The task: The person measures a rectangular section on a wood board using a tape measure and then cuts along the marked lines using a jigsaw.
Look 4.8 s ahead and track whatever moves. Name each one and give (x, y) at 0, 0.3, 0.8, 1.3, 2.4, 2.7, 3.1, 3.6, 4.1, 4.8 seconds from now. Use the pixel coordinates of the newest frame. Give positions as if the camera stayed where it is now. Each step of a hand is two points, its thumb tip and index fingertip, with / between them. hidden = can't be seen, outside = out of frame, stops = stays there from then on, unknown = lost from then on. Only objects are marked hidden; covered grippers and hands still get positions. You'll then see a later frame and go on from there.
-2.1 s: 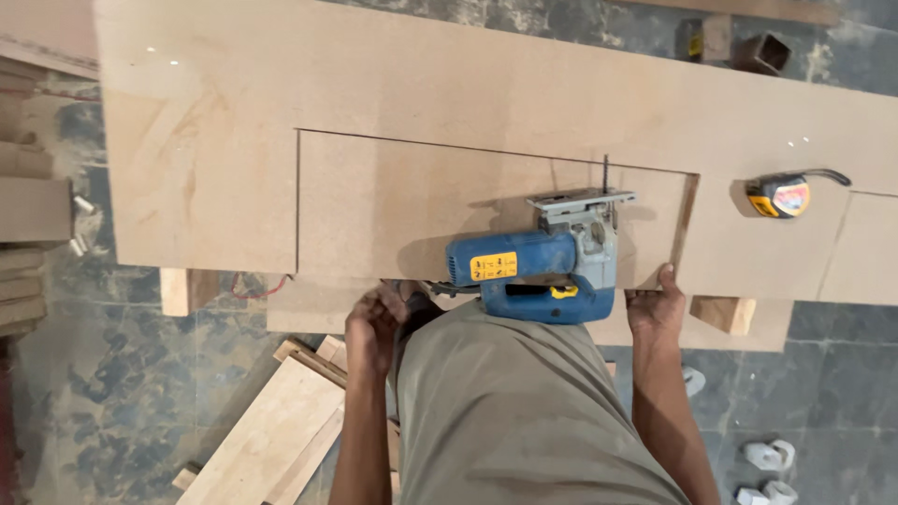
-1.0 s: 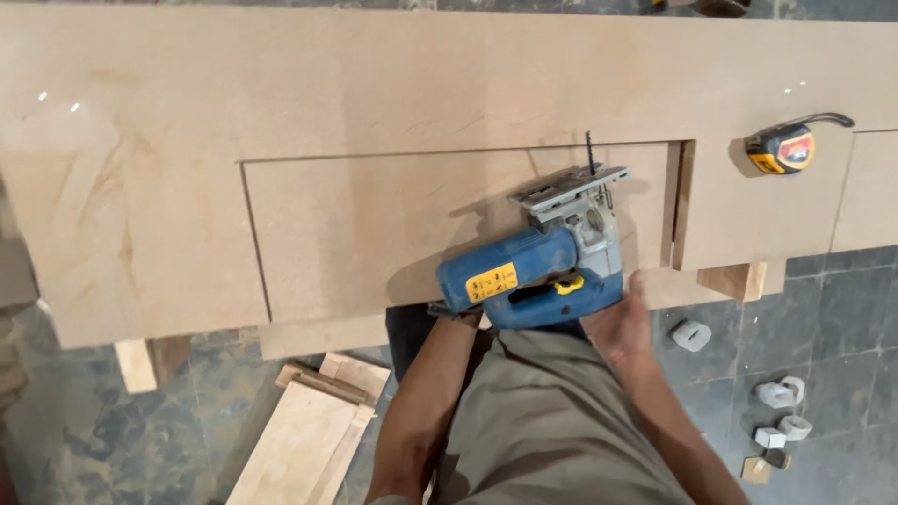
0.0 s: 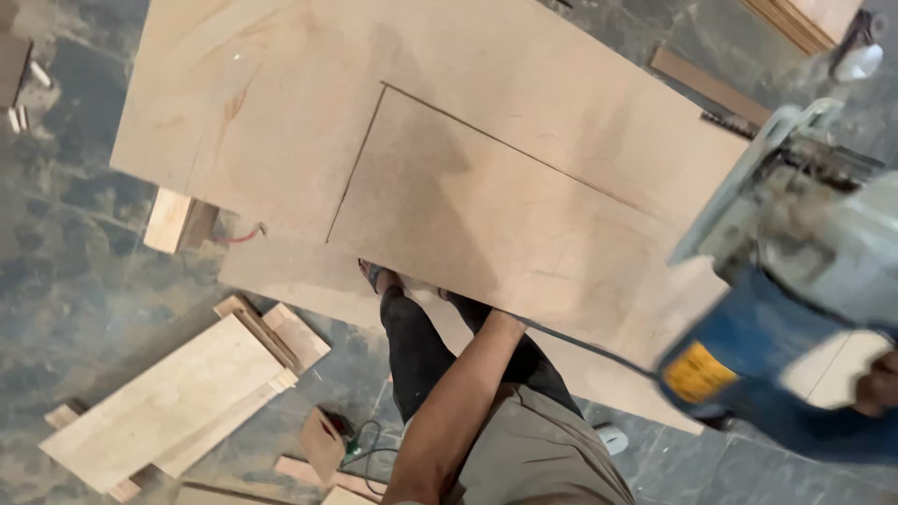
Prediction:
blue and grey corded jigsaw: (800, 302) (711, 224) (581, 157) (582, 159) (471, 114) (445, 100) (463, 94) (473, 83) (483, 94) (591, 224)
right hand: (861, 361)/(844, 330) (733, 288)/(742, 236) (617, 202)/(616, 156) (625, 206)/(628, 166) (483, 123)/(504, 81) (465, 108)/(471, 65) (487, 95)/(496, 68) (514, 86)/(520, 78) (530, 104)/(530, 98) (668, 263)/(682, 202)

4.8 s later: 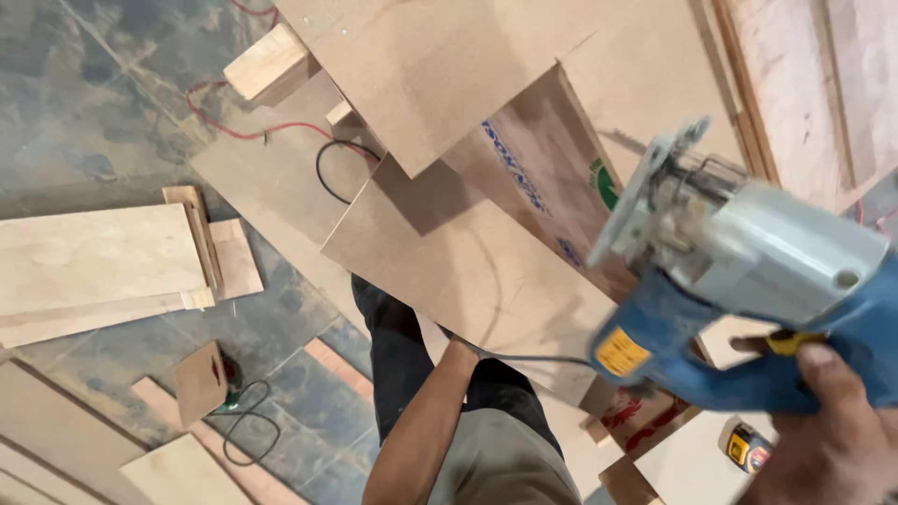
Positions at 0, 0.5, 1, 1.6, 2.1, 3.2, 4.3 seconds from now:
blue and grey corded jigsaw: (751, 288) outside hidden (364, 72) (476, 30) (552, 46) (552, 46)
rectangular MDF cut-out panel: hidden hidden hidden hidden hidden (703, 232) (729, 212)
yellow and black tape measure: (748, 449) (748, 449) (748, 449) (748, 449) (748, 449) (748, 449) (797, 460)
right hand: (801, 356)/(823, 306) (716, 489)/(703, 375) unknown

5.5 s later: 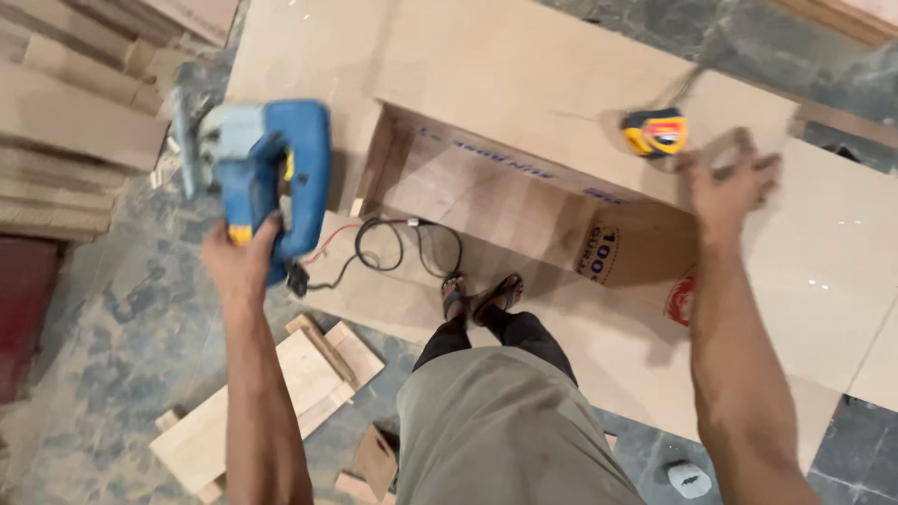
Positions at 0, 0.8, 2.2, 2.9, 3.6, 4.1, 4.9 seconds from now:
blue and grey corded jigsaw: (260, 175) (599, 305) outside outside outside outside outside
rectangular MDF cut-out panel: (575, 91) (779, 134) stops
left hand: (275, 215)/(254, 217) (564, 343)/(536, 313) (752, 494)/(750, 480) (824, 395)/(843, 391) (894, 297)/outside (885, 286)/outside (879, 280)/outside
right hand: (688, 157)/(747, 136) (642, 347)/(619, 324) outside outside outside outside outside

